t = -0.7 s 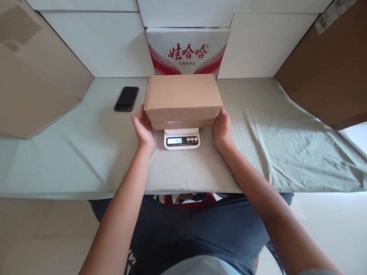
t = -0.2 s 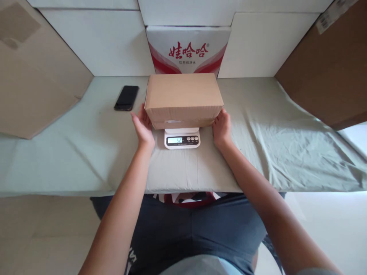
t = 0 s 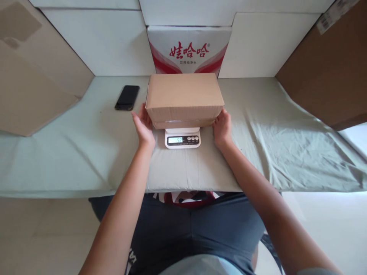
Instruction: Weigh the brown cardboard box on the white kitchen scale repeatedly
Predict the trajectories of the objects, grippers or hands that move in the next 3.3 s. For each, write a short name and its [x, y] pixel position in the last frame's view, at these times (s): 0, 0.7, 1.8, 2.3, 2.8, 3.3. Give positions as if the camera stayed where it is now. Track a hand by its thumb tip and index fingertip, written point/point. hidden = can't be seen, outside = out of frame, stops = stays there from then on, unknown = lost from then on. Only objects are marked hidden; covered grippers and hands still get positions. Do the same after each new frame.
left hand: [124, 112]/[147, 103] [126, 111]/[148, 103] [125, 110]/[148, 101] [135, 116]/[148, 102] [136, 116]/[150, 104] [141, 117]/[154, 107]
right hand: [223, 109]/[215, 106] [223, 109]/[214, 106] [224, 109]/[213, 104] [228, 113]/[214, 96] [229, 110]/[211, 95] [225, 110]/[207, 101]

